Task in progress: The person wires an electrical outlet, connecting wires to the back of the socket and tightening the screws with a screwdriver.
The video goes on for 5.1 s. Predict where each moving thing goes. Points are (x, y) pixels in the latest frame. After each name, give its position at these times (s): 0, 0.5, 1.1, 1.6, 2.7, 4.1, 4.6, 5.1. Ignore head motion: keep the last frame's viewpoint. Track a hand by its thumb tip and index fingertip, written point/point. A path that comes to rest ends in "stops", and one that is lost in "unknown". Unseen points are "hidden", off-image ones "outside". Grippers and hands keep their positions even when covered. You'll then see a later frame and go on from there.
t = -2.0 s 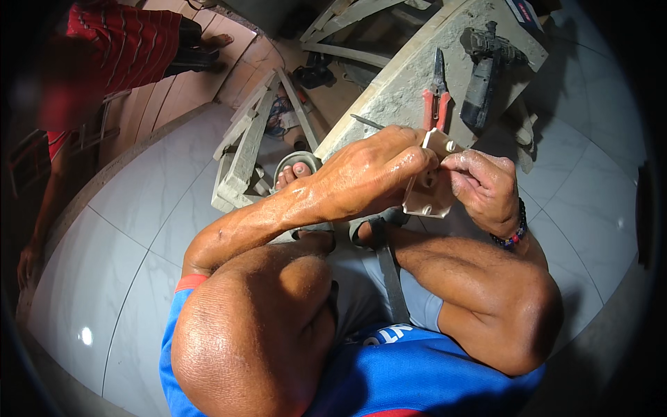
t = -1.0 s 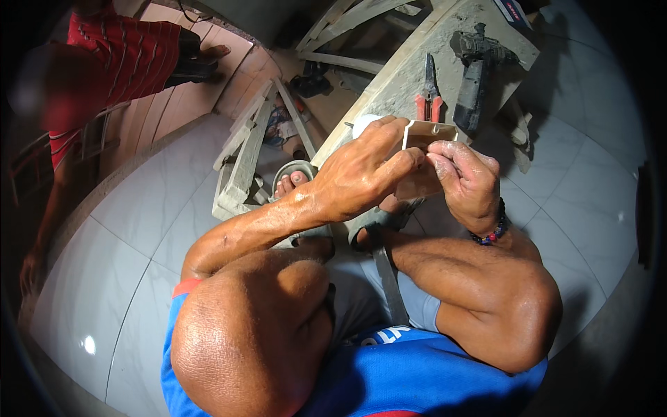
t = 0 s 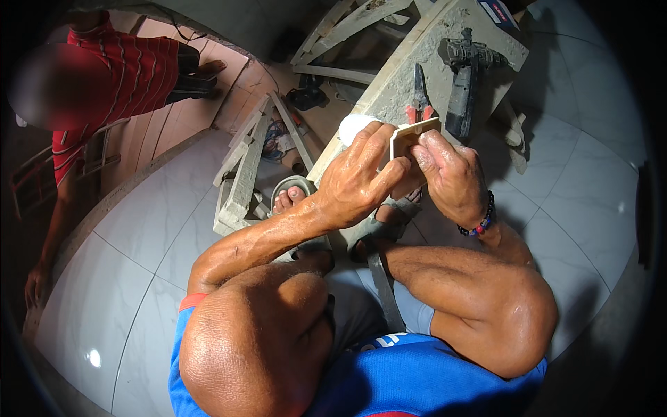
cream plastic electrical box with socket: (411, 152) (413, 151) (413, 155) (413, 159) (416, 189) (408, 195) stops
left hand: (393, 176)/(403, 157) (393, 171)/(404, 153) (394, 173)/(402, 156) (391, 171)/(401, 155) (385, 202)/(413, 144) (389, 213)/(410, 152) (391, 213)/(416, 150) (393, 219)/(413, 152)
right hand: (419, 148)/(421, 145) (422, 155)/(424, 146) (422, 154)/(424, 145) (423, 158)/(423, 146) (435, 182)/(430, 173) (426, 195)/(432, 183) (428, 190)/(430, 180) (432, 188)/(431, 176)

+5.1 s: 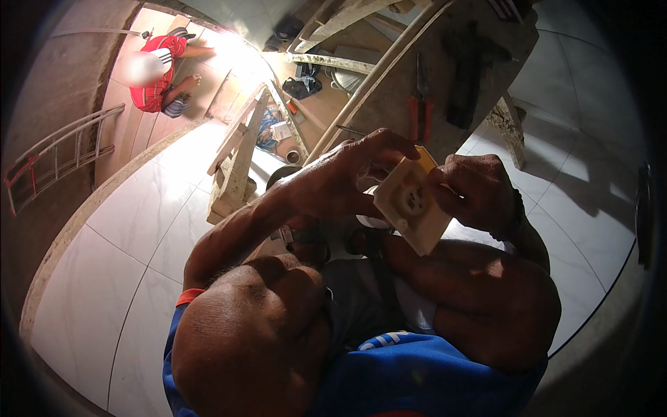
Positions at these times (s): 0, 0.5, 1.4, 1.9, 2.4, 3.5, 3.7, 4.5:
cream plastic electrical box with socket: (413, 199) (414, 204) (410, 197) (403, 203) (402, 207) (390, 213) (392, 205) (396, 206)
left hand: (392, 222)/(415, 153) (393, 226)/(418, 156) (391, 220)/(413, 152) (386, 221)/(410, 159) (379, 224)/(411, 164) (369, 229)/(404, 170) (368, 224)/(403, 163) (368, 220)/(403, 163)
right hand: (433, 190)/(432, 178) (431, 199)/(427, 184) (435, 204)/(435, 194) (423, 216)/(428, 202) (418, 206)/(423, 195) (404, 209)/(400, 196) (407, 203)/(400, 190) (419, 200)/(412, 181)

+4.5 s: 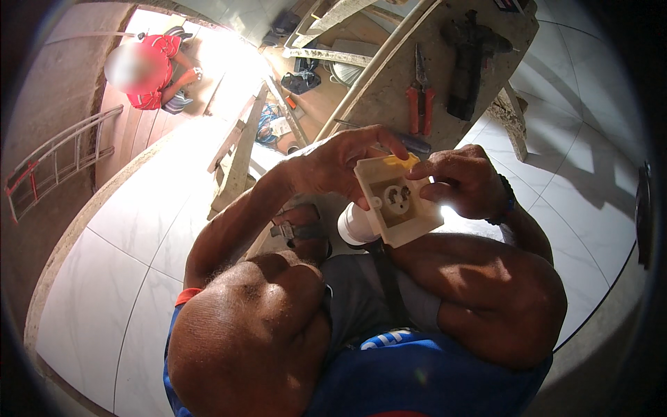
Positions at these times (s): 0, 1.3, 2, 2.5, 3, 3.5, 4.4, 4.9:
cream plastic electrical box with socket: (398, 199) (374, 192) (380, 184) (376, 150) stops
screwdriver with red and clear handle: (403, 139) (393, 147) (467, 145) (465, 165) (462, 161) (456, 159) (454, 157) (449, 157)
left hand: (370, 215)/(404, 155) (353, 205)/(375, 156) (356, 210)/(380, 161) (361, 177)/(372, 136) (366, 175)/(382, 134) (366, 175)/(383, 136) (365, 172)/(383, 138) (360, 171)/(382, 140)
right hand: (422, 193)/(414, 174) (392, 144)/(401, 137) (480, 163)/(459, 161) (482, 197)/(470, 171) (487, 188)/(494, 170) (482, 184)/(485, 168) (482, 185)/(493, 161) (475, 182)/(485, 165)

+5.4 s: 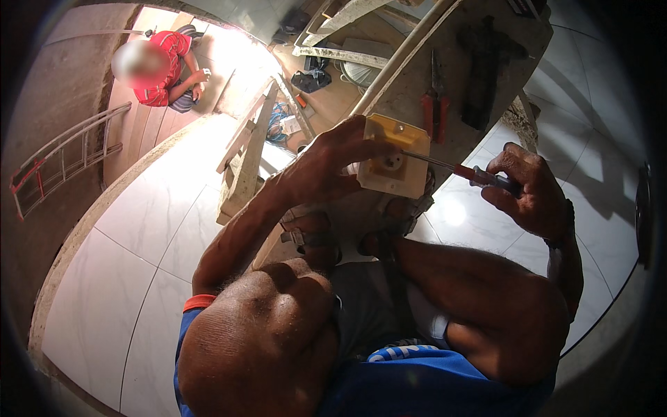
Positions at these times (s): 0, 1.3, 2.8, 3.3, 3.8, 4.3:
cream plastic electrical box with socket: (394, 157) (393, 168) stops
screwdriver with red and clear handle: (463, 171) (459, 177) (456, 182) stops
left hand: (369, 180)/(394, 148) (355, 194)/(391, 159) (363, 193)/(392, 158) (367, 192)/(383, 137) (367, 189)/(384, 158) (369, 192)/(386, 158)
right hand: (486, 195)/(492, 178) (480, 197)/(483, 181) (470, 202)/(477, 185) (468, 201)/(478, 189) (467, 203)/(477, 189) (465, 203)/(471, 184)

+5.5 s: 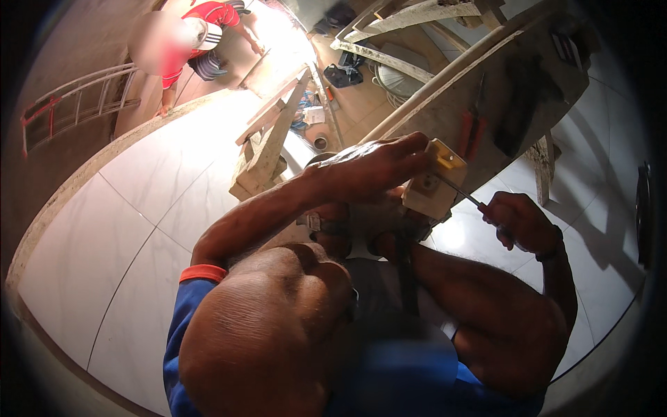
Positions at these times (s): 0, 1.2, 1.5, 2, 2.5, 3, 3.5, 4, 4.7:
cream plastic electrical box with socket: (434, 179) (435, 176) (438, 175) (441, 177) (437, 174) (434, 174) (433, 176) (444, 168) (445, 177)
screwdriver with red and clear handle: (482, 206) (485, 203) (488, 204) (490, 209) (488, 206) (485, 204) (483, 209) (513, 152) (453, 178)
left hand: (401, 197)/(433, 166) (401, 195)/(433, 168) (406, 193)/(436, 166) (404, 191)/(435, 168) (402, 186)/(431, 165) (401, 187)/(429, 167) (396, 189)/(426, 169) (413, 198)/(438, 155) (426, 207)/(450, 176)
right hand: (492, 215)/(493, 221) (493, 223)/(498, 215) (494, 224)/(501, 215) (494, 218)/(501, 219) (493, 218)/(497, 213) (493, 220)/(495, 218) (492, 232)/(495, 230) (500, 201)/(494, 178) (450, 198)/(457, 178)

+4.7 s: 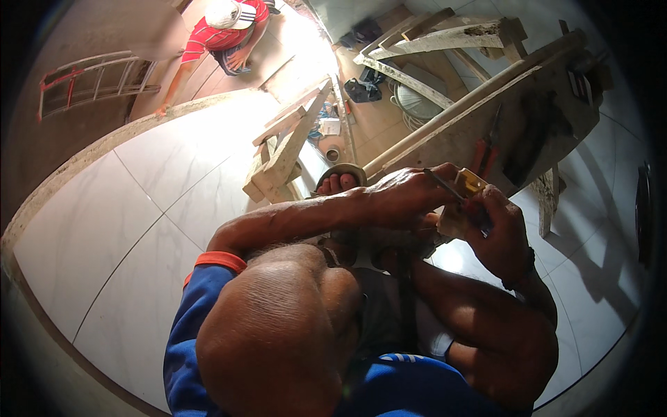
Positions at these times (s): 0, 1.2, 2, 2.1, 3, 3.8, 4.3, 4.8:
cream plastic electrical box with socket: (460, 203) (462, 192) (457, 192) (459, 193) (459, 185) (453, 184) (456, 190) (456, 192)
screwdriver with red and clear handle: (467, 204) (488, 193) (481, 188) (481, 188) (472, 191) (455, 191) (451, 189) (450, 188)
left hand: (439, 229)/(464, 203) (435, 215)/(459, 188) (432, 212)/(451, 189) (433, 212)/(453, 189) (455, 199)/(455, 184) (443, 199)/(447, 188) (450, 204)/(461, 191) (453, 205)/(459, 191)
right hand: (462, 223)/(470, 205) (475, 206)/(488, 201) (471, 203)/(484, 199) (473, 204)/(485, 201) (465, 205)/(476, 200) (457, 199)/(469, 197) (450, 199)/(469, 200) (450, 203)/(467, 203)

